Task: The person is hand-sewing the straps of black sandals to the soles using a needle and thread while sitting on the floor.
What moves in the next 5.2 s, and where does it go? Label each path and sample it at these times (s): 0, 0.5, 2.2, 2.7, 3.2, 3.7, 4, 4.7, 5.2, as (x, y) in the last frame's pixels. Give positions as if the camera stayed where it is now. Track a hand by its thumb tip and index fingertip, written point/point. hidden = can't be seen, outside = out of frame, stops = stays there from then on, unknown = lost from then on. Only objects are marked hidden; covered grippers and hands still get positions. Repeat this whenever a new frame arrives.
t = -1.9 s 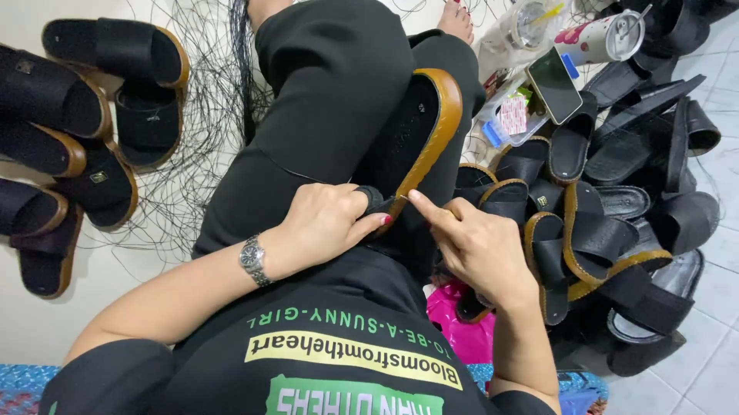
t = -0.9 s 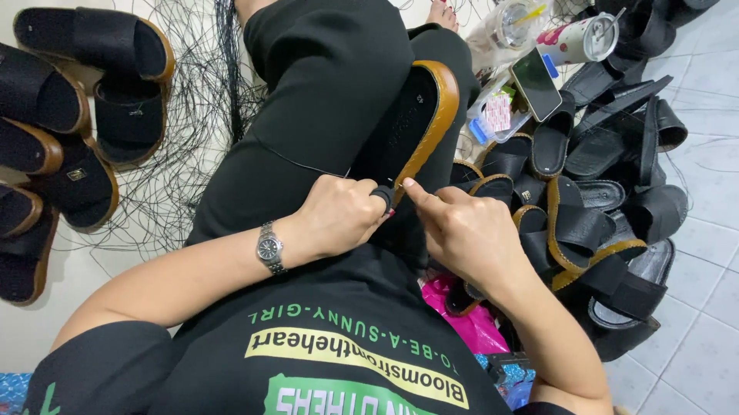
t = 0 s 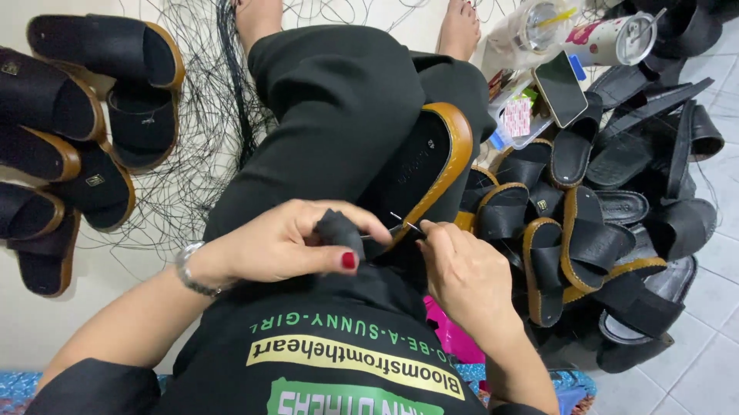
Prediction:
sewing awl with wooden handle: (418, 231) (435, 249) (461, 250) (447, 233) (440, 232) (432, 231) (446, 243) (420, 224) (415, 217)
black sewing thread: (379, 233) (396, 230) (388, 227) (401, 220) (321, 193) (345, 198) (379, 220) (377, 214) (374, 205)
left hand: (356, 254)/(356, 254) (369, 235)/(379, 228) (358, 217)/(349, 217) (403, 172)/(411, 191) (158, 121)/(191, 130) (274, 90)/(236, 84) (421, 184)/(415, 167) (412, 189)/(401, 173) (370, 240)/(385, 232)
right hand: (422, 238)/(424, 225) (476, 287)/(453, 237) (446, 240)/(453, 206) (409, 218)/(411, 226) (432, 313)/(412, 285) (441, 247)/(419, 208) (444, 260)/(425, 208) (428, 245)/(416, 207) (426, 236)/(420, 213)

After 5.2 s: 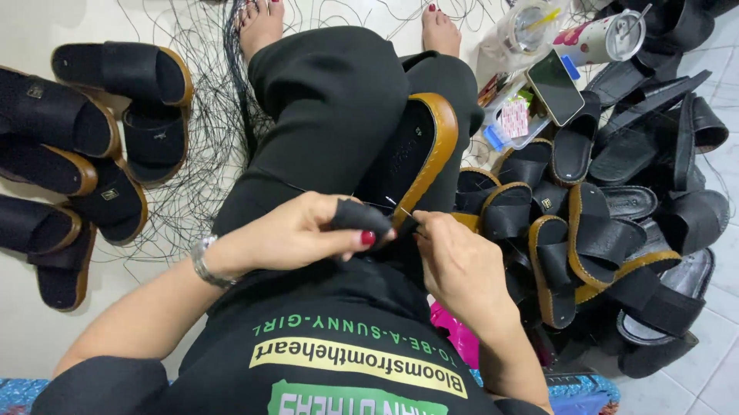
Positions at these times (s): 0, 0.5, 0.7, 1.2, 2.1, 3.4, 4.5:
black sandal with tan sole: (413, 164) (417, 171) (419, 170) (415, 171) (402, 182) (396, 175) (409, 167)
sewing awl with wooden handle: (412, 217) (455, 250) (452, 243) (459, 237) hidden (423, 224) (412, 214)
black sewing thread: (369, 204) (414, 221) (406, 225) (417, 221) (351, 194) (334, 199) (379, 219)
left hand: (367, 237)/(381, 230) (371, 221)/(383, 209) (383, 206)/(389, 191) (384, 210)/(384, 184) (202, 91)/(191, 87) (213, 112)/(197, 85) (357, 245)/(357, 226)
right hand: (424, 235)/(417, 212) (451, 268)/(439, 228) (414, 248)/(417, 238) (436, 237)/(442, 247) (707, 250)/(728, 242) (432, 238)/(412, 202) (416, 228)/(419, 207)

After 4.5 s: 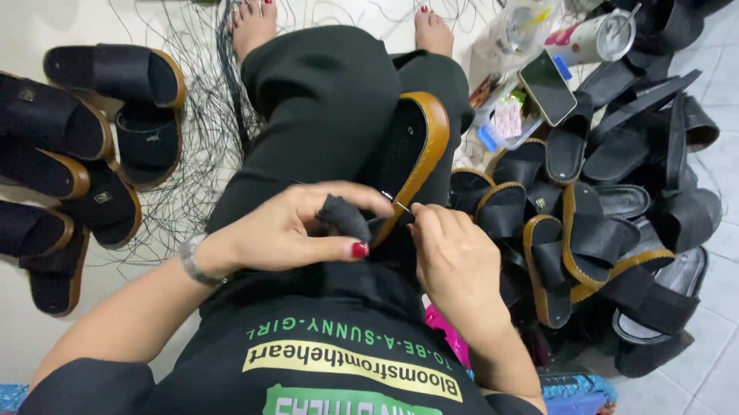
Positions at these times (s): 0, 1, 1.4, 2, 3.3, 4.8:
black sandal with tan sole: (406, 164) (412, 166) (409, 163) (397, 169) (397, 169) (403, 180)
sewing awl with wooden handle: (409, 212) (453, 234) (435, 251) hidden (426, 224) (419, 208)
black sewing thread: (375, 217) (405, 215) (373, 216) (374, 195) (338, 175) (377, 199)
left hand: (353, 243)/(353, 224) (383, 205)/(388, 170) (358, 227)/(356, 217) (276, 137)/(271, 121) (40, 33)/(32, 28) (410, 176)/(384, 159)
right hand: (414, 226)/(416, 205) (424, 238)/(425, 236) (408, 236)/(395, 223) unknown

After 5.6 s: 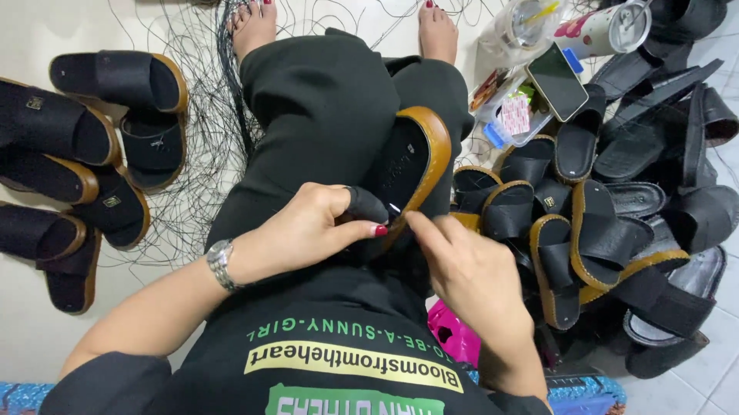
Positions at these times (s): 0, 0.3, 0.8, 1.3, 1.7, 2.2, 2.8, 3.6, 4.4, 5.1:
black sandal with tan sole: (411, 176) (412, 185) (411, 184) (414, 186) (415, 177) (401, 182) (410, 177) (396, 185) (400, 192) (411, 181)
sewing awl with wooden handle: (405, 216) (449, 253) (448, 247) (489, 246) (414, 254) (425, 244) (437, 233) (443, 228) (408, 214) (408, 213)
black sewing thread: (390, 217) (405, 232) (404, 227) (433, 229) (379, 234) (382, 203) (449, 221) (343, 195) (371, 210) (391, 213)
left hand: (373, 232)/(380, 221) (381, 220)/(386, 192) (380, 219)/(385, 190) (392, 222)/(394, 189) (345, 234)/(361, 196) (288, 161)/(293, 141) (392, 196)/(352, 208) (96, 104)/(54, 80) (408, 185)/(384, 168) (380, 218)/(374, 219)
right hand: (438, 249)/(416, 218) (414, 252)/(415, 240) (411, 243)/(414, 238) (461, 246)/(461, 247) (412, 230)/(410, 220) (542, 227)/(550, 210) (400, 214)/(400, 222) (442, 239)/(419, 204) (425, 242)/(414, 204) (425, 232)/(413, 212)

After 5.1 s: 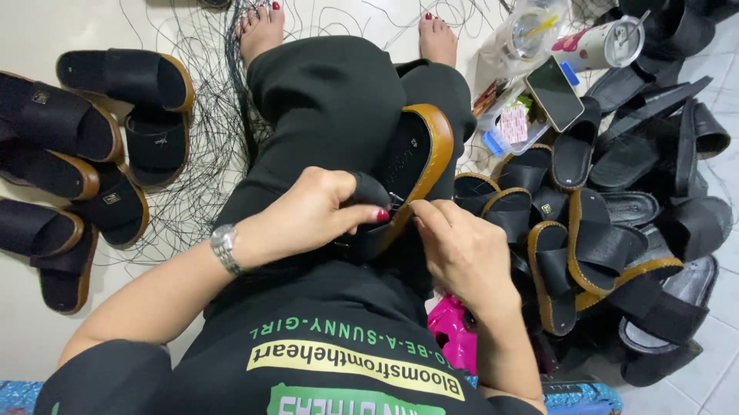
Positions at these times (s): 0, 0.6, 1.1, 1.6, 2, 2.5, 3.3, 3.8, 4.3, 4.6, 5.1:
black sandal with tan sole: (410, 176) (410, 177) (407, 176) (397, 177) (394, 168) (402, 169) (377, 164) (387, 181) (401, 180) (404, 174) (403, 172)
sewing awl with wooden handle: (408, 205) (454, 230) (426, 249) (429, 227) (432, 211) (450, 198) (402, 170) (410, 176) (442, 212) (416, 204) (413, 202)
black sewing thread: (390, 205) (420, 216) (374, 234) (358, 177) (391, 189) (411, 181) (367, 175) (340, 172) hidden hidden hidden
left hand: (380, 210)/(374, 211) (390, 210)/(388, 194) (365, 237)/(360, 224) (161, 84)/(150, 61) (383, 186)/(345, 187) (396, 174)/(360, 189) (372, 220)/(335, 228) (297, 182)/(251, 195) (384, 210)/(365, 210) (383, 195)/(377, 196) (378, 187)/(383, 183)
right hand: (425, 225)/(413, 204) (418, 234)/(420, 233) (396, 239)/(387, 224) outside (399, 203)/(406, 199) (416, 180)/(419, 183) (395, 161)/(419, 98) (399, 165)/(433, 104) (419, 203)/(454, 150) (385, 192)/(445, 144) (383, 189)/(442, 142)

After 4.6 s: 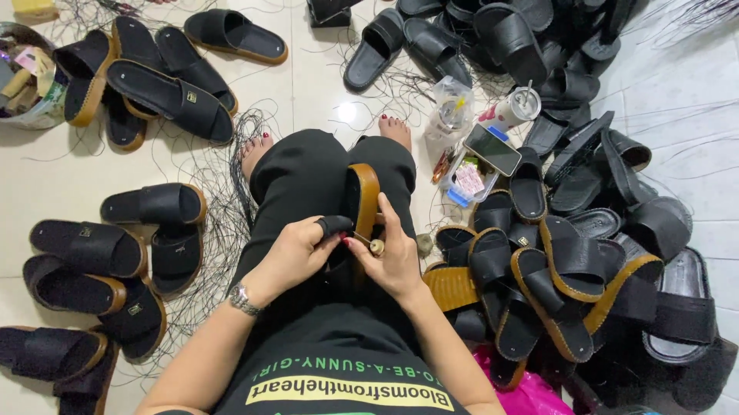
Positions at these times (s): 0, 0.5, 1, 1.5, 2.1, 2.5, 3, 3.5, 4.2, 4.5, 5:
black sandal with tan sole: (360, 222) (360, 221) (360, 221) (360, 221) (359, 221) (359, 222) (361, 230) (359, 234) (355, 239) (356, 237) (358, 228)
sewing awl with wooden handle: (375, 246) (374, 244) (374, 242) (373, 243) (373, 243) (374, 253) (388, 262) (392, 262) (398, 262) (385, 258) (374, 258)
black sewing thread: hidden hidden hidden hidden hidden hidden hidden (316, 241) (341, 254) (341, 254) hidden
left hand: (343, 239)/(339, 242) (339, 235)/(344, 232) (341, 233)/(342, 232) (344, 232)/(336, 239) (345, 232)/(334, 241) (338, 240)/(320, 254) (351, 231)/(323, 255) (162, 199)/(156, 203) (364, 222)/(345, 209) (365, 224)/(345, 212) (353, 243)/(325, 237)
right hand: (349, 241)/(386, 193) (348, 239)/(383, 192) (348, 239)/(384, 191) (348, 239)/(383, 191) (347, 238)/(382, 190) (355, 242)/(377, 202) (367, 249)/(365, 256) (423, 312)/(387, 282) (401, 276)/(372, 239) (400, 275)/(378, 241) (381, 273)/(366, 243)

